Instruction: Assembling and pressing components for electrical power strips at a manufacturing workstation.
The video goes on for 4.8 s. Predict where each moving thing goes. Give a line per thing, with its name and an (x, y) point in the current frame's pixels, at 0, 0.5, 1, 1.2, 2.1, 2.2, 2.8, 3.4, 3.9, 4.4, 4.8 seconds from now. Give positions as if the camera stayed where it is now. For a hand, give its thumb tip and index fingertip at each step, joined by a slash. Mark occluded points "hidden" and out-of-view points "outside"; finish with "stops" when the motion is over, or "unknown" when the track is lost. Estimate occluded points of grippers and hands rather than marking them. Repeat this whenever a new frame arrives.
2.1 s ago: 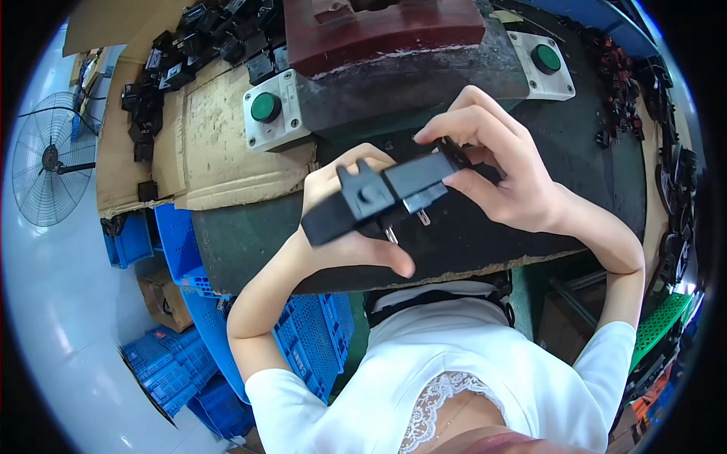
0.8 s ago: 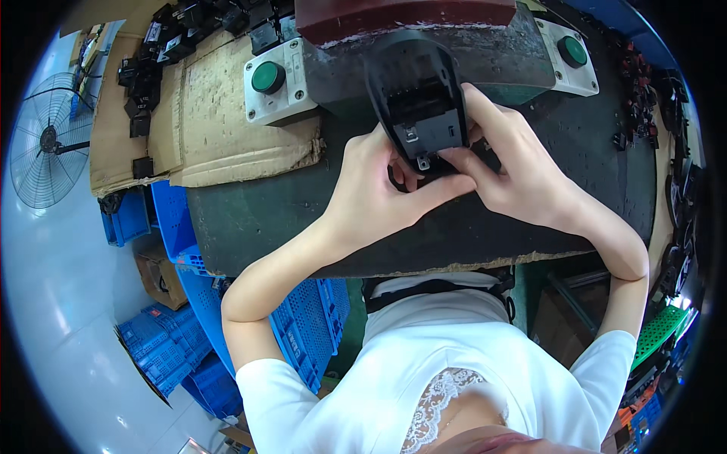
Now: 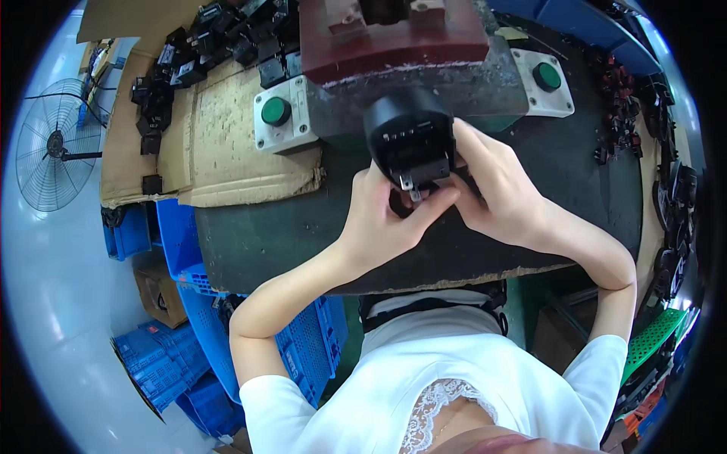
black oval power strip housing with socket: (411, 142) (388, 157) (395, 175) (400, 183) (399, 192) (401, 192) (384, 175) (378, 171) (405, 202) (416, 208) (431, 195)
small black switch with metal terminals: hidden hidden hidden hidden hidden hidden (424, 176) (418, 174) (445, 215) (448, 223) (466, 208)
left hand: (448, 189)/(434, 158) (440, 199)/(436, 183) (406, 203)/(387, 140) (421, 195)/(399, 165) (414, 197)/(404, 175) (415, 196)/(404, 177) (383, 173)/(367, 148) (346, 140)/(349, 129) (376, 156)/(393, 159) (422, 206)/(417, 177) (427, 229)/(421, 158)
right hand: (447, 174)/(446, 146) (445, 169)/(437, 138) (451, 174)/(435, 147) (449, 175)/(433, 152) (445, 185)/(451, 167) (444, 186)/(451, 168) (443, 188)/(424, 137) (490, 124)/(512, 160) (519, 151)/(512, 117) (540, 29)/(534, 22) (555, 52)/(556, 49)

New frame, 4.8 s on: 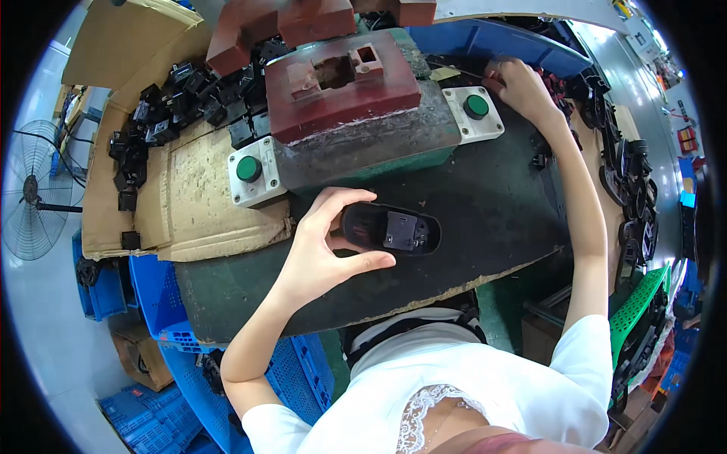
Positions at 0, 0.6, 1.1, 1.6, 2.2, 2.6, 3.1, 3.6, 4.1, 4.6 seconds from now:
black oval power strip housing with socket: (390, 229) (398, 232) (395, 230) (394, 229) (392, 228) (391, 229) (395, 227) (399, 228) (397, 224) (407, 224)
thin metal rod tool: (466, 73) (476, 59) (473, 46) (458, 43) (493, 58) (497, 84) (451, 156) (438, 194) stops
small black switch with metal terminals: (421, 235) (429, 231) (427, 227) (426, 224) (424, 220) (424, 224) (422, 223) (422, 224) (418, 219) (427, 218)
right hand: (489, 80)/(490, 76) (498, 53)/(497, 48) (484, 37)/(475, 29) (473, 33)/(466, 26) (520, 39)/(506, 27) (531, 48)/(504, 33) (446, 120)/(440, 57) (449, 176)/(428, 149) (437, 184)/(418, 177) (436, 186)/(424, 178)

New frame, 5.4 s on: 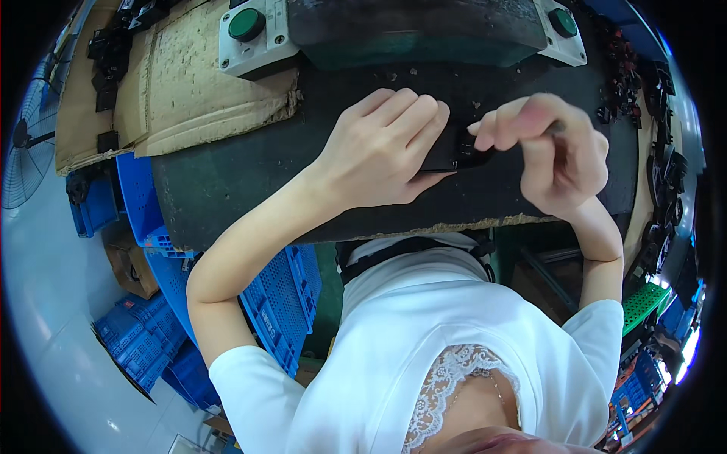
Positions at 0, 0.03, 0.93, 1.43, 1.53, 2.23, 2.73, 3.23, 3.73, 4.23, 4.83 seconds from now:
black oval power strip housing with socket: (441, 150) (441, 150) (436, 146) (439, 151) (438, 149) (440, 156) (418, 124) (386, 110) (325, 50) (240, 44) outside
thin metal rod tool: (517, 129) (517, 128) (527, 143) (523, 166) (522, 166) (525, 162) (638, 58) outside (579, 16) stops
left hand: (437, 167)/(442, 115) (437, 167)/(442, 116) (438, 164)/(433, 111) (437, 168)/(439, 118) (436, 166)/(438, 116) (437, 171)/(442, 116) (429, 148)/(419, 81) (404, 133)/(386, 63) (306, 55)/(338, 7) (170, 37)/(256, 9) outside
right hand: (529, 119)/(511, 105) (533, 116)/(515, 102) (545, 145)/(535, 122) (527, 179)/(521, 146) (520, 199)/(515, 166) (533, 176)/(514, 137) unknown

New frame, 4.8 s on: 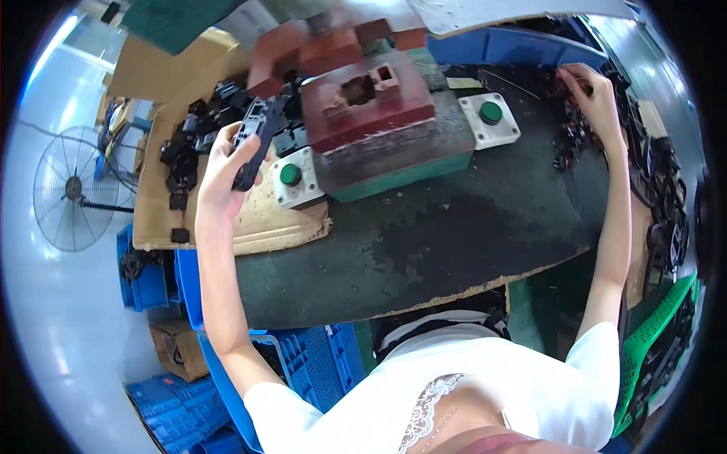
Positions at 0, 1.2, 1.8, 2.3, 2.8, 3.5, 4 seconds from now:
black oval power strip housing with socket: (253, 138) (262, 155) (334, 256) (368, 256) (364, 267) (339, 228) (286, 114)
left hand: (256, 133)/(253, 126) (262, 168)/(243, 134) (336, 260)/(309, 228) (368, 267)/(354, 224) (368, 272)/(364, 235) (339, 240)/(307, 195) (290, 124)/(274, 100)
right hand: (566, 71)/(563, 66) (469, 84)/(468, 74) (681, 202)/(689, 192) unknown

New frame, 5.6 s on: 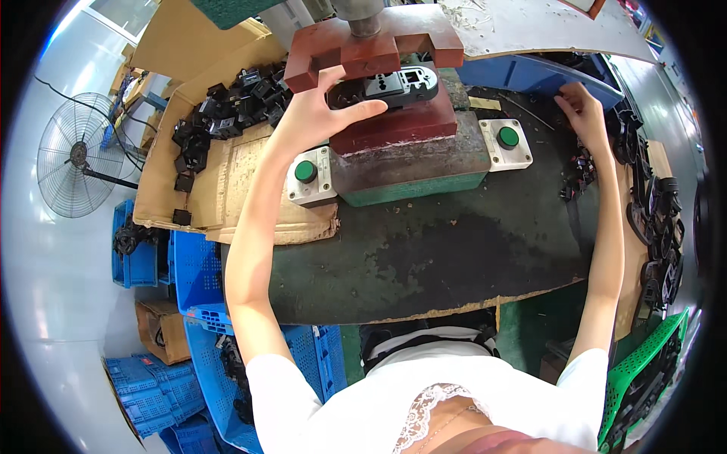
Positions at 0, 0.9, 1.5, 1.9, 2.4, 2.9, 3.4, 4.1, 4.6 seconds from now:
red rocker switch: hidden (561, 88) (464, 77) (415, 80) stops
left hand: (381, 112)/(359, 74) (371, 106)/(355, 76) (365, 112)/(356, 76) (314, 180)/(310, 157) (310, 180)/(308, 171) (304, 180)/(303, 175) (305, 180)/(306, 172) (318, 184)/(311, 175) (319, 183)/(307, 185)
right hand: (559, 100)/(562, 92) (563, 93)/(560, 85) (474, 85)/(457, 67) (429, 83)/(419, 67) (440, 80)/(431, 67) (637, 181)/(585, 197) (572, 140)/(574, 149) (519, 160)/(527, 149) (511, 149)/(519, 144)

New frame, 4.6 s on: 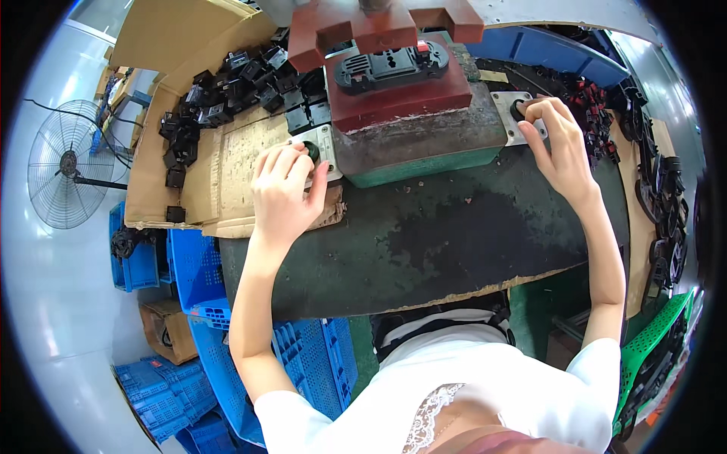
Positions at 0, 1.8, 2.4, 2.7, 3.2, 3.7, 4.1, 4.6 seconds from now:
black oval power strip housing with socket: (392, 65) (210, 218) (185, 267) hidden hidden hidden hidden hidden
red rocker switch: (423, 49) (211, 205) (183, 257) hidden hidden hidden hidden hidden
empty black oval power strip housing: hidden hidden (425, 135) (429, 116) (408, 59) (401, 62) (402, 62) (382, 66)
black cube socket module: (175, 213) (175, 213) (175, 213) (175, 213) (185, 188) (193, 169) (197, 179) (201, 162)
left hand: (321, 166)/(308, 169) (227, 241)/(182, 220) (200, 282)/(169, 275) (183, 251)/(175, 250) (184, 177)/(175, 172) (201, 175)/(187, 161) (189, 197)/(189, 170) (207, 168)/(197, 150)
right hand: (525, 124)/(533, 118) (657, 101)/(659, 85) (465, 161)/(447, 149) (459, 120)/(448, 90) (428, 61)/(432, 35) (403, 68)/(384, 39) (430, 74)/(424, 26) (577, 63)/(573, 51)

